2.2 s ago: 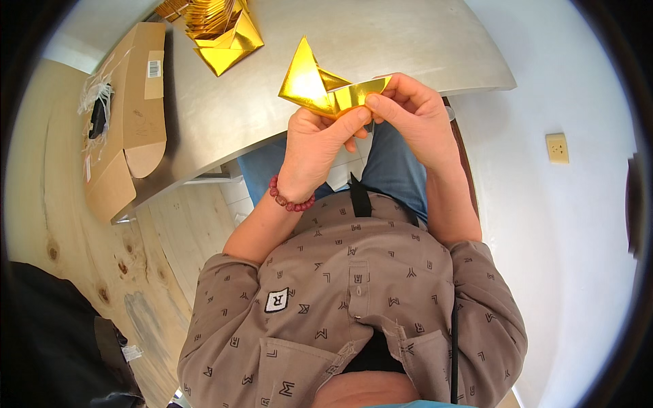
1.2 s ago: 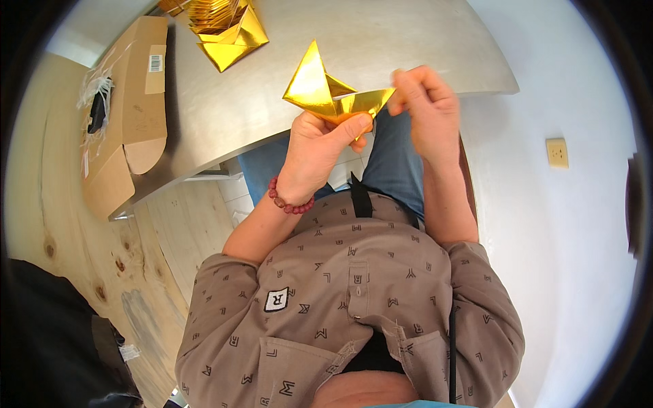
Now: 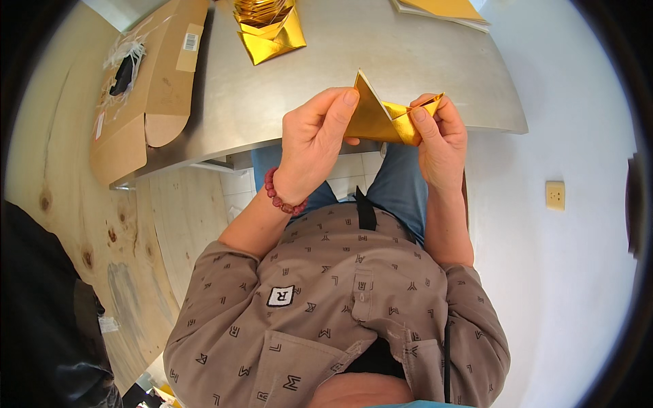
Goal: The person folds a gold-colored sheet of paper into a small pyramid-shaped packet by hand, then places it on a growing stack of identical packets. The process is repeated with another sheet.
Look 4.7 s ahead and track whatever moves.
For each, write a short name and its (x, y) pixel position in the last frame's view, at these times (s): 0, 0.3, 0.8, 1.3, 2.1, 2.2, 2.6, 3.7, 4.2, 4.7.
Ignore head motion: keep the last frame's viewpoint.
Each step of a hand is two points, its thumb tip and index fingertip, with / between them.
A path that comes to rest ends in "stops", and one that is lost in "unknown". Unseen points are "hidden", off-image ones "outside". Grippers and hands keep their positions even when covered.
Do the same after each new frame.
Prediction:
folded gold paper packet: (384, 118) (384, 119) (383, 130) (386, 143) (388, 155) (388, 155) (388, 151) (378, 113) (375, 117) (374, 118)
left hand: (349, 97)/(362, 94) (355, 99)/(363, 94) (362, 110)/(365, 108) (363, 119)/(367, 117) (374, 129)/(372, 129) (374, 129)/(372, 129) (369, 128)/(374, 124) (337, 92)/(352, 89) (338, 92)/(353, 98) (338, 96)/(352, 94)
right hand: (416, 109)/(414, 104) (412, 112)/(411, 106) (386, 109)/(393, 91) (378, 115)/(380, 107) (384, 112)/(384, 119) (383, 113)/(382, 119) (379, 115)/(380, 115) (410, 114)/(399, 112) (394, 120)/(404, 122) (400, 113)/(407, 120)

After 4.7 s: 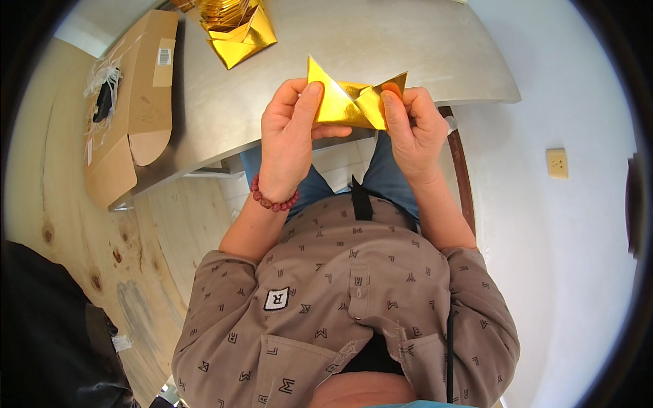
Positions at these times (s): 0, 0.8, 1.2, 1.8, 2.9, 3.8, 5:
folded gold paper packet: (353, 104) (345, 91) (349, 92) (350, 104) (252, 50) (256, 48) (259, 45)
stack of nested gold paper packets: (234, 20) (234, 20) (234, 20) (234, 20) (234, 20) outside outside
left hand: (311, 87)/(327, 84) (376, 119)/(378, 104) (376, 129)/(380, 118) (356, 138)/(369, 129) (235, 69)/(218, 61) (239, 59)/(213, 41) (237, 58)/(216, 44)
right hand: (380, 96)/(389, 102) (377, 90)/(393, 110) (383, 90)/(398, 113) (445, 51)/(437, 74) (273, 42)/(275, 33) (274, 46)/(279, 11) (276, 45)/(272, 21)

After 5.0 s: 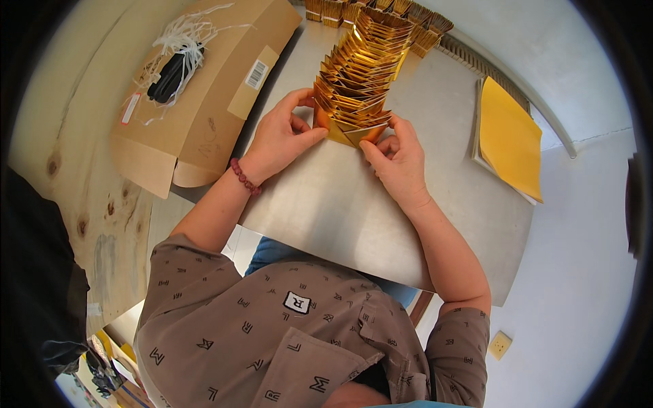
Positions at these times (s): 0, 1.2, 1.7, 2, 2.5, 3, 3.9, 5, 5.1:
left hand: (323, 133)/(315, 95) (325, 125)/(322, 99) (324, 127)/(321, 101) (324, 128)/(321, 103) (324, 128)/(319, 103) (323, 128)/(315, 103) (329, 126)/(329, 88) stops
right hand: (364, 145)/(378, 114) (372, 142)/(380, 115) (364, 66)/(363, 56) (350, 72)/(348, 64) (348, 89)/(348, 75) (348, 81)/(350, 79) (373, 54)/(367, 48) (367, 50)/(368, 46) (365, 51)/(369, 48)

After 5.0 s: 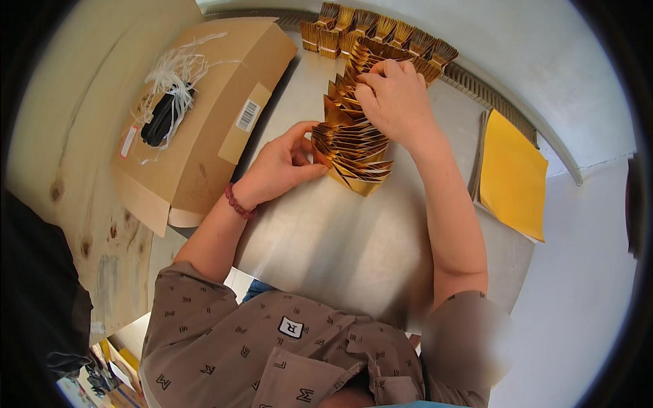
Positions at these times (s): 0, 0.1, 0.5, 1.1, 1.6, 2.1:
right hand: (364, 86)/(366, 80) (361, 87)/(367, 82) (359, 91)/(367, 90) (360, 93)/(365, 89) (359, 98)/(367, 93) (363, 101)/(364, 100)

